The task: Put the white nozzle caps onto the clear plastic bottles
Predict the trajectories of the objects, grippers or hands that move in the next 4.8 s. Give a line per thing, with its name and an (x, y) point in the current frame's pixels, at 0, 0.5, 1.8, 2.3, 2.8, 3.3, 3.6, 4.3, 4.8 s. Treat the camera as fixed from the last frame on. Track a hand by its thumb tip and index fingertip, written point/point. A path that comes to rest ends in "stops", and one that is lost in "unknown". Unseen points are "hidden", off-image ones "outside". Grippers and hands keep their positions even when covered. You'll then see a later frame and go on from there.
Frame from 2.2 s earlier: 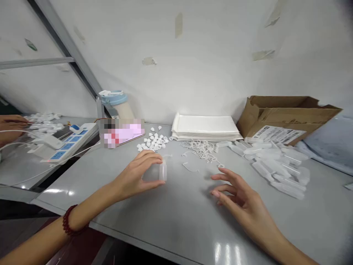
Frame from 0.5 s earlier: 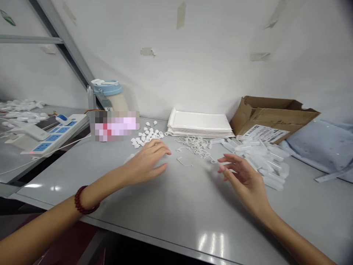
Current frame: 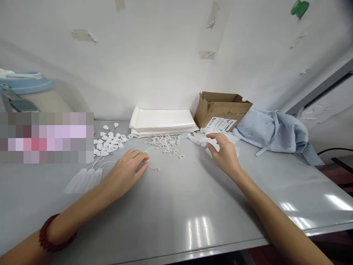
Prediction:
clear plastic bottle: hidden hidden (160, 176) (160, 176) (163, 178) (161, 180) (159, 180) (99, 177) (97, 181)
white nozzle cap: (151, 165) (152, 161) (156, 170) (159, 171) (165, 167) (166, 168) (164, 165) (108, 160) (107, 164)
left hand: (148, 162)/(148, 163) (144, 162)/(154, 161) (155, 174)/(159, 175) (160, 174)/(164, 175) (166, 189)/(165, 167) (159, 182)/(165, 167) (162, 188)/(167, 172) (101, 187)/(110, 167) (99, 192)/(109, 173)
right hand: (209, 143)/(205, 138) (194, 137)/(182, 137) (166, 182)/(166, 184) (165, 183)/(158, 169) (166, 174)/(159, 169) (162, 177)/(158, 173) (164, 175)/(155, 172) (165, 173)/(161, 168) (163, 175)/(161, 170)

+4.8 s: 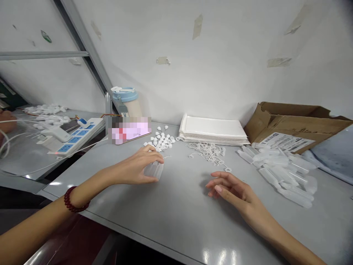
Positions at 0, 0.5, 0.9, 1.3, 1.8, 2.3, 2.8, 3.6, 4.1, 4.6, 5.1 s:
clear plastic bottle: hidden hidden hidden hidden hidden (261, 160) (225, 183) (223, 188) (221, 187) (223, 186) (223, 185)
white nozzle cap: hidden hidden hidden hidden (197, 163) (200, 162) (214, 172) (221, 179) (220, 179) (221, 176) (222, 176)
left hand: (157, 180)/(165, 167) (158, 181)/(167, 167) (183, 163)/(190, 156) (190, 157)/(188, 162) (195, 168)/(193, 173) (199, 166)/(200, 170) (215, 174)/(219, 176) (218, 182)/(224, 182) (217, 182)/(223, 183) (212, 180)/(224, 182) (219, 197)/(223, 177)
right hand: (218, 184)/(210, 178) (223, 179)/(217, 172) (243, 163)/(242, 156) (266, 154)/(267, 151) (258, 162)/(251, 149) (260, 161)/(254, 154) (223, 189)/(218, 176) (221, 194)/(218, 173) (220, 192)/(214, 179) (221, 190)/(219, 180) (218, 189)/(222, 180)

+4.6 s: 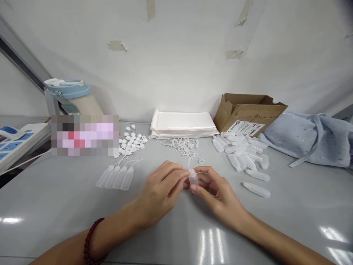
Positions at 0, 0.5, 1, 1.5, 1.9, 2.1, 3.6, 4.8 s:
clear plastic bottle: (194, 180) (195, 179) (168, 178) (134, 184) (131, 182) (131, 182) hidden (136, 180)
white nozzle cap: (191, 171) (194, 170) (169, 163) (137, 171) (135, 169) (134, 170) hidden (139, 170)
clear plastic bottle: (256, 190) (256, 190) (256, 190) (256, 190) (256, 190) (256, 190) (253, 188) (198, 182)
white nozzle cap: hidden hidden hidden hidden hidden hidden (175, 148) (194, 172)
left hand: (182, 177)/(193, 177) (192, 191)/(193, 171) (169, 188)/(170, 167) (136, 195)/(140, 174) (132, 193)/(137, 172) (133, 192)/(139, 171) (177, 148)/(179, 147) (187, 184)/(202, 179)
right hand: (192, 185)/(191, 174) (189, 185)/(194, 174) (191, 183)/(193, 173) (195, 179)/(195, 171) (195, 178)/(195, 171) (196, 177)/(196, 169) (271, 186)/(262, 193) (198, 186)/(194, 180)

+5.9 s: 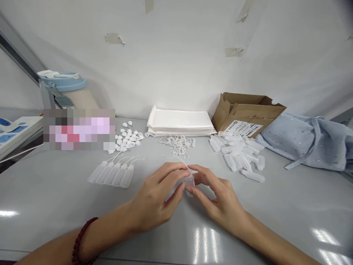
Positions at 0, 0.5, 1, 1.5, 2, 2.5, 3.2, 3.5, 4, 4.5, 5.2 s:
clear plastic bottle: (190, 184) (190, 185) (191, 183) (190, 188) (190, 192) (160, 192) (130, 182) (130, 182) (130, 181) (130, 180) hidden
white nozzle cap: (188, 171) (189, 172) (193, 168) (193, 168) (190, 173) (163, 169) (137, 164) (138, 163) (138, 162) (138, 162) hidden
left hand: (181, 184)/(193, 176) (178, 184)/(195, 182) (189, 194)/(195, 169) (185, 191)/(199, 179) (193, 206)/(198, 177) (165, 196)/(170, 175) (135, 190)/(140, 168) (133, 188)/(141, 172) (132, 187)/(141, 172) (130, 187)/(140, 171) (150, 178)/(158, 164)
right hand: (192, 188)/(187, 167) (192, 187)/(189, 174) (192, 180)/(184, 173) (189, 186)/(183, 175) (193, 185)/(180, 179) (187, 207)/(174, 176) (191, 187)/(181, 166) (192, 185)/(182, 165) (202, 170)/(191, 156) (205, 167)/(195, 153) (218, 149)/(213, 143)

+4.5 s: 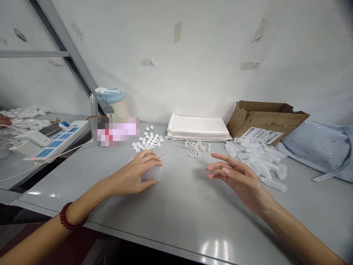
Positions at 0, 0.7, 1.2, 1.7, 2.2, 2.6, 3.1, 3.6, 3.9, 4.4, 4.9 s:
clear plastic bottle: hidden hidden (231, 149) (226, 160) (207, 176) (205, 178) (206, 180) stops
white nozzle cap: hidden hidden (191, 155) (196, 163) (201, 175) (199, 174) (204, 176) (204, 173) (205, 171) stops
left hand: (154, 180)/(162, 168) (173, 173)/(179, 162) (185, 167)/(193, 167) (191, 164)/(194, 164) (201, 172)/(202, 172) (200, 169)/(203, 173) (203, 174)/(206, 177) (204, 176)/(206, 178) (201, 175)/(197, 174) (183, 167)/(178, 164) (204, 174)/(209, 173)
right hand: (223, 166)/(213, 155) (235, 154)/(229, 148) (234, 158)/(225, 155) (224, 161)/(225, 155) (210, 182)/(207, 168) (209, 184)/(205, 170) (207, 187)/(200, 170) (204, 188)/(201, 174) (205, 185)/(203, 175) stops

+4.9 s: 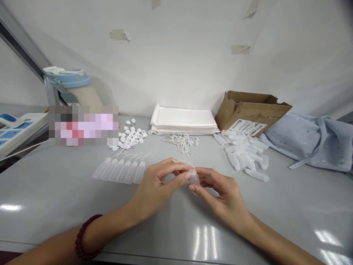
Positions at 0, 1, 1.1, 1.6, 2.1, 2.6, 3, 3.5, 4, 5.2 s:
clear plastic bottle: (194, 180) (196, 183) (195, 184) (193, 182) (193, 181) (190, 182) (187, 183) (151, 173) (146, 174) (148, 170)
white nozzle cap: (193, 171) (196, 170) (195, 168) (194, 167) (192, 166) (190, 168) (188, 166) (155, 160) (151, 161) hidden
left hand: (190, 174)/(196, 172) (194, 193)/(203, 170) (197, 197)/(204, 174) (188, 186)/(200, 173) (190, 186)/(198, 172) (189, 185)/(194, 170) (189, 190)/(195, 177) (151, 183)/(154, 168) (146, 184)/(150, 171) (165, 173)/(163, 164)
right hand: (192, 185)/(189, 173) (196, 178)/(187, 172) (195, 179)/(186, 173) (190, 183)/(186, 166) (192, 178)/(186, 168) (188, 184)/(181, 172) (187, 189)/(179, 175) (188, 205)/(179, 172) (189, 200)/(181, 172) (209, 151)/(214, 145)

